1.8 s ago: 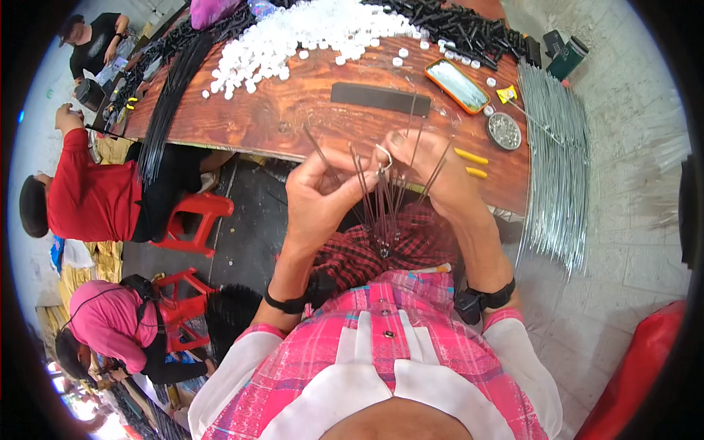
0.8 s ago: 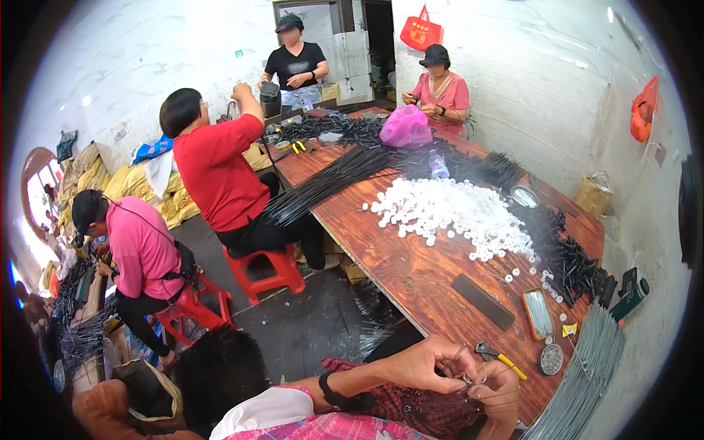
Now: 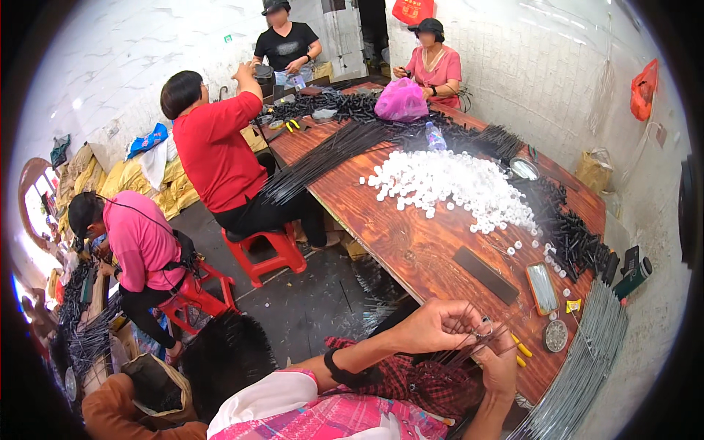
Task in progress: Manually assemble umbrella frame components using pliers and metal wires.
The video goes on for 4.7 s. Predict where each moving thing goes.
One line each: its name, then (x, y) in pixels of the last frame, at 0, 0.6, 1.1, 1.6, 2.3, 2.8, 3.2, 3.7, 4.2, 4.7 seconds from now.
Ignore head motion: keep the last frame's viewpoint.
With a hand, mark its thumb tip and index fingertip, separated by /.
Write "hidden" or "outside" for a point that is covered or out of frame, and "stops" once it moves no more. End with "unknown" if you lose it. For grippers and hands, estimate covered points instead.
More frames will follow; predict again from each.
bundle of umbrella ribs on a wire ring: (466, 350) (463, 346) (467, 344) (467, 346) (460, 354) (464, 353) (463, 350) (469, 358) (478, 368) (472, 389)
left hand: (472, 341)/(480, 327) (470, 332)/(475, 313) (468, 329)/(475, 312) (472, 332)/(474, 316) (465, 340)/(470, 328) (467, 338)/(464, 329) (470, 333)/(471, 327) (475, 347)/(474, 346) (472, 356)/(480, 346) (428, 392)/(469, 387)
right hand: (473, 353)/(483, 330) (470, 339)/(477, 326) (479, 338)/(482, 328) (475, 337)/(481, 328) (462, 352)/(466, 339) (466, 347)/(466, 341) (461, 350)/(467, 341) (466, 362)/(474, 348) (469, 360)/(477, 352) (465, 394)/(475, 383)

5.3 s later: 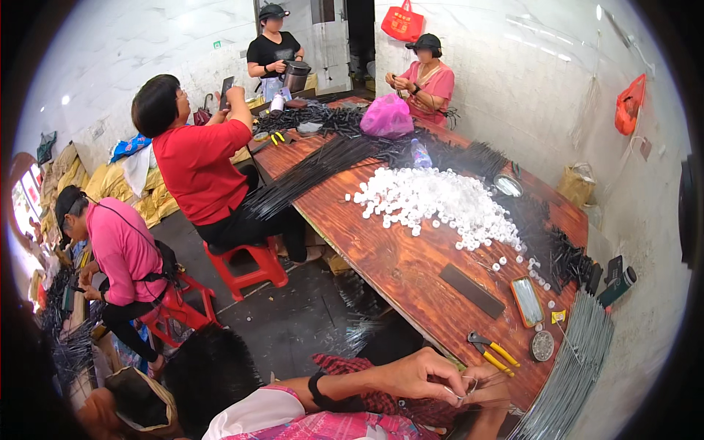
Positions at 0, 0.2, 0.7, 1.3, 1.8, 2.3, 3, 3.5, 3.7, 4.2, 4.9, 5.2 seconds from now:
bundle of umbrella ribs on a wire ring: (462, 403) (457, 398) (446, 389) (455, 363) (460, 363) (448, 374) (449, 367) (467, 361) (465, 361) (456, 369) (445, 366) (446, 363)
clear plastic umbrella runner: hidden hidden hidden hidden hidden hidden hidden hidden hidden (453, 282) (452, 330) (453, 330)
left hand: (454, 400)/(460, 395) (455, 392)/(450, 390) (451, 381)/(456, 376) (454, 355)/(460, 349) (413, 228)/(414, 223) (441, 268)/(443, 262) (444, 255)/(444, 253) (431, 206)/(428, 199) (430, 209)/(428, 203) (450, 283)/(450, 275) (447, 334)/(456, 319) (447, 332)/(457, 324)
right hand: (453, 404)/(463, 393) (450, 399)/(459, 388) (446, 392)/(457, 382) (455, 364)/(460, 354) (459, 368)/(470, 359) (449, 376)/(462, 365) (452, 365)/(462, 356) (472, 360)/(478, 354) (470, 360)/(475, 352) (454, 369)/(467, 361) (445, 362)/(451, 352) (448, 360)/(454, 350)

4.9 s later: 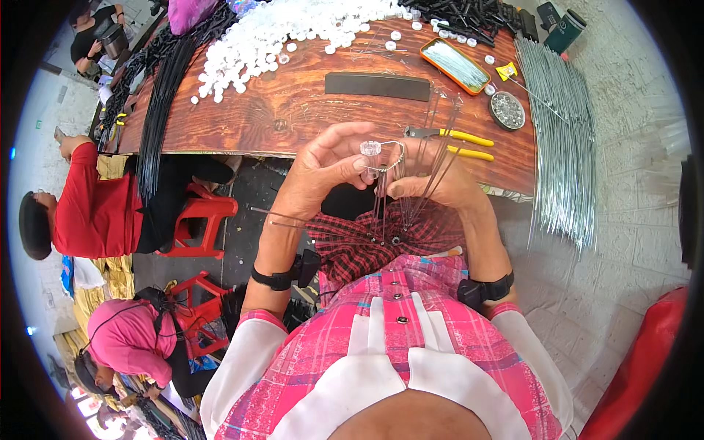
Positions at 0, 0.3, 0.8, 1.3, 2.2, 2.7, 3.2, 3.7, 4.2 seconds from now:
clear plastic umbrella runner: (371, 148) (372, 148) (370, 154) (375, 152) (373, 141) (371, 143) (365, 141) (359, 143) (358, 141)
left hand: (366, 160)/(370, 132) (365, 156)/(374, 138) (360, 159)/(362, 140) (371, 153)/(371, 127) (363, 139)/(373, 123) (371, 148)/(377, 126) (364, 145)/(366, 117) (354, 146)/(355, 112) (345, 148)/(350, 126)
right hand: (390, 194)/(390, 175) (392, 189)/(392, 171) (393, 192)/(392, 175) (385, 193)/(386, 175) (382, 182)/(376, 160) (375, 188)/(370, 165) (369, 184)/(367, 167) (365, 187)/(366, 170) (363, 183)/(364, 169)

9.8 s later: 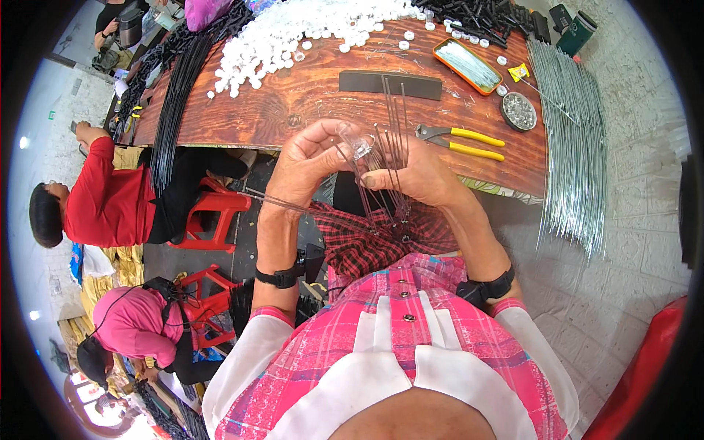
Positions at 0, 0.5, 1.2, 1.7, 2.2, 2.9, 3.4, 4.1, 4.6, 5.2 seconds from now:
bundle of umbrella ribs on a wire ring: (385, 191) (385, 190) (386, 189) (386, 186) (385, 188) (387, 187) (384, 189) (380, 190) (376, 186) (351, 190)
clear plastic umbrella runner: (359, 143) (359, 137) (367, 133) (365, 130) (366, 133) (365, 134) (363, 135) (346, 145) (339, 142) (328, 163)
left hand: (347, 148)/(355, 129) (348, 139)/(359, 128) (355, 133)/(362, 125) (351, 134)/(364, 125) (350, 133)/(360, 124) (353, 142)/(357, 129) (362, 160)/(360, 131) (349, 167)/(348, 136) (346, 155)/(339, 132) (339, 183)/(331, 165)
right hand: (364, 181)/(370, 167) (365, 179)/(367, 163) (368, 176)/(368, 157) (370, 171)/(369, 155) (370, 174)/(369, 157) (368, 170)/(366, 155) (368, 166)/(369, 158) (370, 165)/(362, 160) (362, 156)/(360, 157) (351, 178)/(347, 171)

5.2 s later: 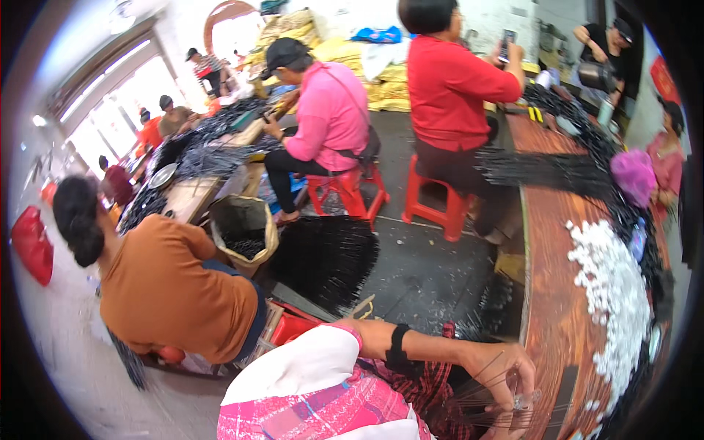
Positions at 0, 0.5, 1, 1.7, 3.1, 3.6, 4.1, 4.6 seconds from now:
bundle of umbrella ribs on a wire ring: (497, 411) (508, 352) (513, 364) (483, 415) (480, 408) (484, 413) (481, 419) (480, 431)
clear plastic umbrella runner: (524, 400) (537, 344) (528, 369) (512, 404) (513, 385) (515, 392) (510, 400) (511, 409)
left hand: (507, 410)/(521, 402) (523, 353)/(530, 345) (528, 360)/(538, 352) (503, 402)/(519, 400) (502, 389)/(522, 382) (500, 399)/(522, 393) (498, 407)/(517, 399) (494, 416)/(516, 408)
right hand: (506, 410)/(508, 399) (531, 351)/(525, 348) (532, 358)/(529, 357) (497, 416)/(505, 409) (501, 408)/(503, 404) (498, 413)/(499, 410) (496, 420)/(500, 414) outside/(497, 422)

